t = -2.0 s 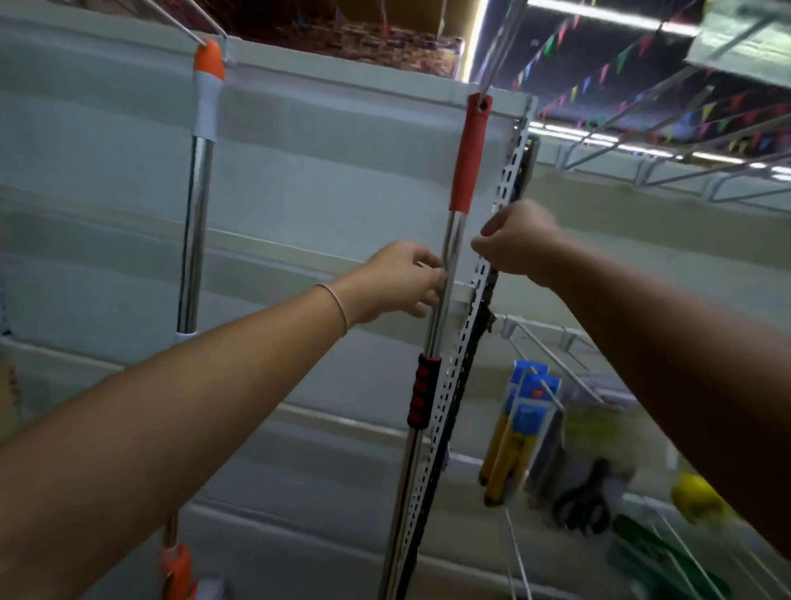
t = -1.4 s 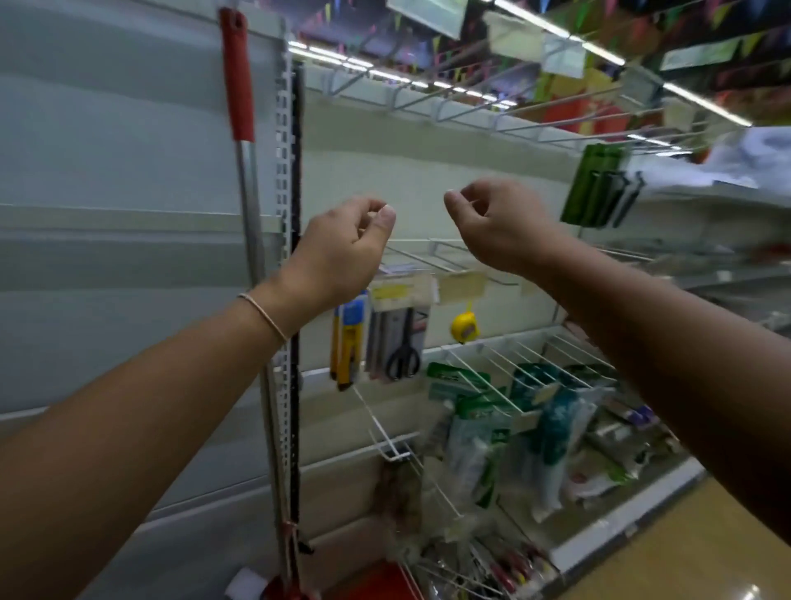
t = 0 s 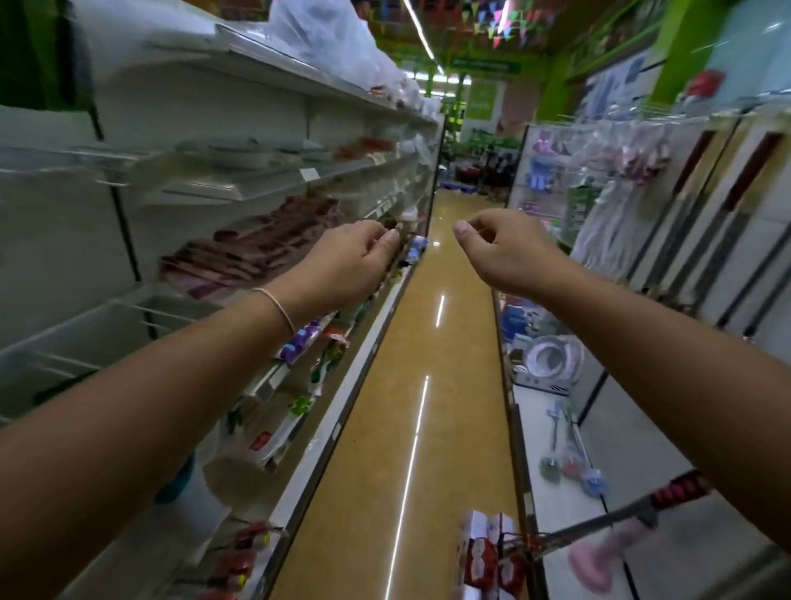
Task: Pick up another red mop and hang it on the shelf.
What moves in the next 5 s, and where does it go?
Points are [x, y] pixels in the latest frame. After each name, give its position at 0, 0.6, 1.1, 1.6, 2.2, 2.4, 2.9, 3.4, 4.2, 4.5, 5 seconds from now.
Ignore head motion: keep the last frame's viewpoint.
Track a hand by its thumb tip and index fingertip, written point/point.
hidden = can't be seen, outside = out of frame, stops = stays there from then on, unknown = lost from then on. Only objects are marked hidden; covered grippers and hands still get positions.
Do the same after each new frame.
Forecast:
red-handled sponge mop: [677, 491] [677, 491] [677, 491] [677, 491] [677, 491] [677, 491] [677, 491] [681, 507] [619, 477] [595, 466] [564, 448]
left hand: [395, 228]/[389, 248] [452, 245]/[452, 248] [486, 219]/[483, 220] [550, 252]/[547, 257] [602, 306]/[605, 311] [615, 336]/[621, 341] [653, 395]/[656, 402] [666, 425]/[669, 433] [655, 459]/[655, 463] [623, 446]/[629, 452] [589, 425]/[593, 433]
right hand: [456, 219]/[457, 240] [511, 243]/[511, 255] [545, 221]/[543, 237] [591, 251]/[589, 267] [655, 328]/[647, 340] [666, 357]/[658, 376] [705, 433]/[691, 446] [753, 457]/[765, 472] [680, 419]/[691, 427] [650, 407]/[662, 416] [607, 394]/[614, 393]

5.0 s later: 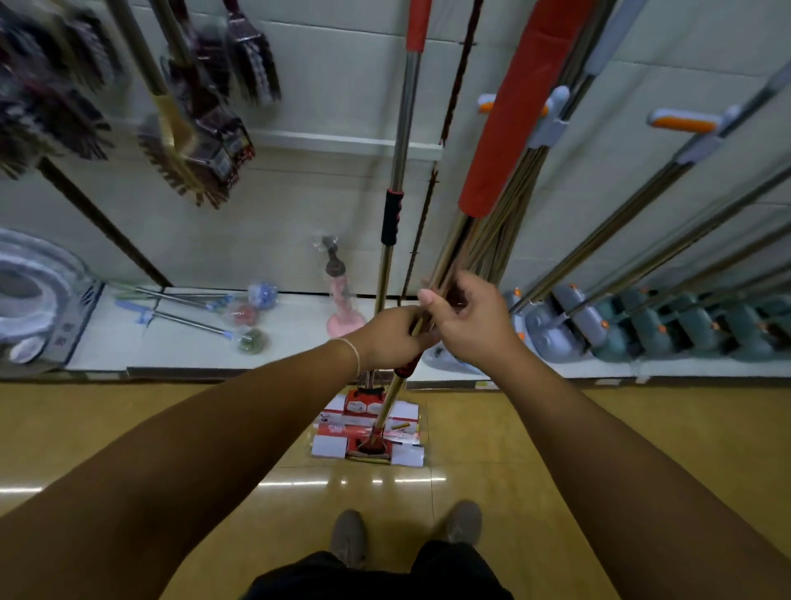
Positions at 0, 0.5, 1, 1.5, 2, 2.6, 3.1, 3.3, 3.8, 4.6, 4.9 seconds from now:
red-handled sponge mop: [408, 364] [507, 388] [780, 428] outside outside outside outside outside hidden hidden hidden
left hand: [439, 333]/[438, 328] [592, 368]/[571, 368] outside outside outside outside outside unknown
right hand: [421, 293]/[422, 281] [616, 321]/[615, 300] outside outside outside unknown

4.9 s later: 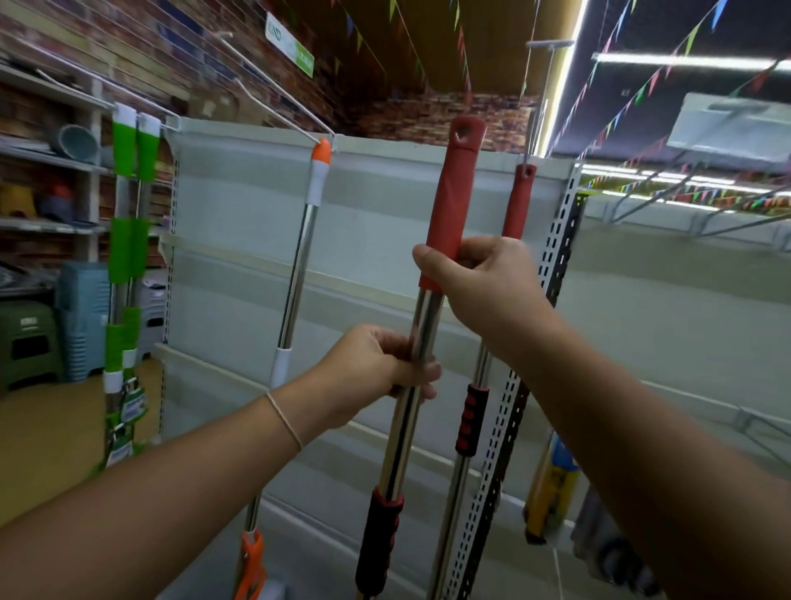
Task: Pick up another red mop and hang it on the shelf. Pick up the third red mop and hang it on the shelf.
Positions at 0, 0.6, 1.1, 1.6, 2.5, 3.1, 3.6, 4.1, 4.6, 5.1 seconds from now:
red-handled sponge mop: [379, 542] [396, 473] [411, 455] [430, 455] [440, 424] [445, 421] [451, 431] [451, 431] [451, 431] hidden
left hand: [435, 372]/[435, 363] [478, 311]/[475, 310] [506, 304]/[503, 301] [504, 312]/[501, 311] [503, 296]/[500, 301] [506, 296]/[497, 303] [478, 324]/[472, 313] [566, 301]/[560, 319] outside unknown
right hand: [416, 240]/[425, 260] [448, 207]/[462, 212] [489, 205]/[494, 209] [482, 230]/[492, 241] [491, 235]/[507, 237] [491, 235]/[508, 241] [514, 282]/[530, 286] [617, 294]/[637, 299] outside unknown

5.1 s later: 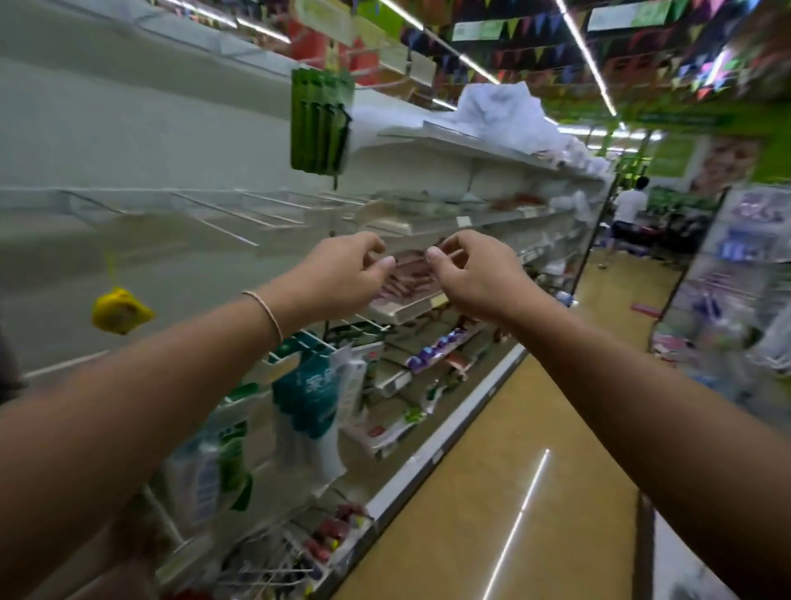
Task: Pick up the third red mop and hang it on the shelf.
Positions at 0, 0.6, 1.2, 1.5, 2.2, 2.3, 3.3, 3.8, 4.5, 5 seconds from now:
left hand: [395, 257]/[388, 248] [526, 268]/[517, 261] [567, 270]/[566, 268] [603, 291]/[603, 293] [736, 314]/[740, 316] [764, 324]/[770, 327] outside outside outside outside
right hand: [427, 247]/[439, 251] [556, 264]/[559, 272] [627, 290]/[634, 300] [668, 315]/[675, 323] outside outside outside outside outside outside

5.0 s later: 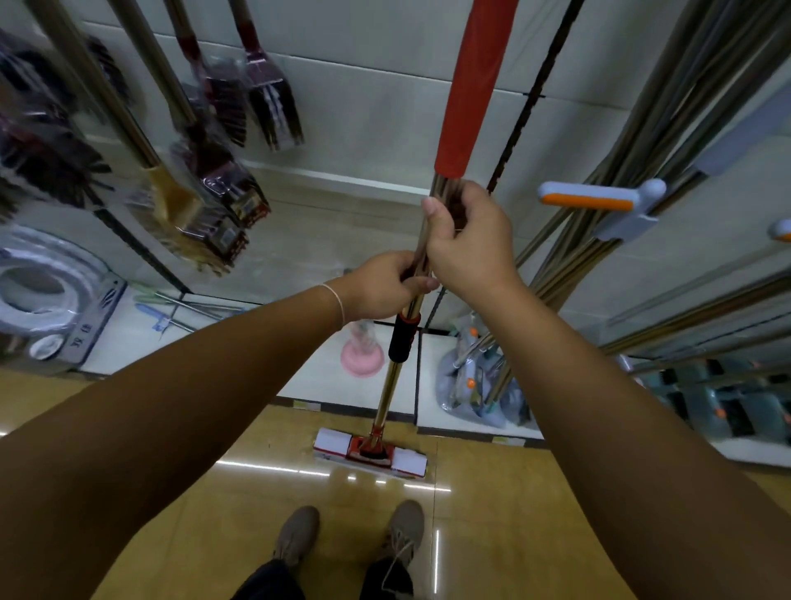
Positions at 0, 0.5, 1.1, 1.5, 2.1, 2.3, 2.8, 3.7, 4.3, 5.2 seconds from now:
red-handled sponge mop: [403, 335] [399, 384] [488, 456] outside outside outside outside hidden hidden hidden
left hand: [435, 278]/[435, 280] [424, 353]/[419, 355] [614, 490]/[590, 468] outside unknown
right hand: [430, 198]/[432, 193] [424, 287]/[424, 282] [774, 471]/[738, 432] unknown

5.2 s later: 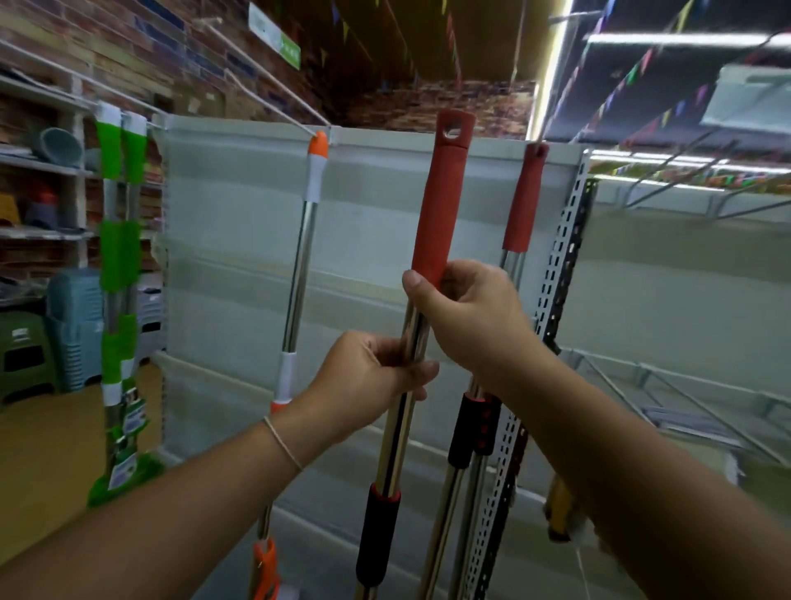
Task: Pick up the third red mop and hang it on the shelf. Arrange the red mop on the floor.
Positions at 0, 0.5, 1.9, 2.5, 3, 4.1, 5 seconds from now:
red-handled sponge mop: [487, 424] [487, 424] [487, 424] [487, 424] [487, 424] [487, 424] [479, 516]
red-handled sponge mop: [465, 430] [465, 430] [465, 430] [465, 430] [465, 430] [465, 430] [447, 517]
red-handled sponge mop: [378, 536] [400, 476] [439, 453] [447, 442] [449, 436] [455, 435] [429, 515]
left hand: [432, 365]/[430, 367] [488, 329]/[479, 334] [512, 323]/[502, 326] [513, 308]/[493, 323] [512, 307]/[491, 317] [422, 521]/[417, 484] outside
right hand: [406, 269]/[412, 282] [471, 222]/[469, 242] [495, 239]/[495, 248] [498, 238]/[513, 241] [500, 239]/[512, 247] [458, 514]/[467, 505] outside

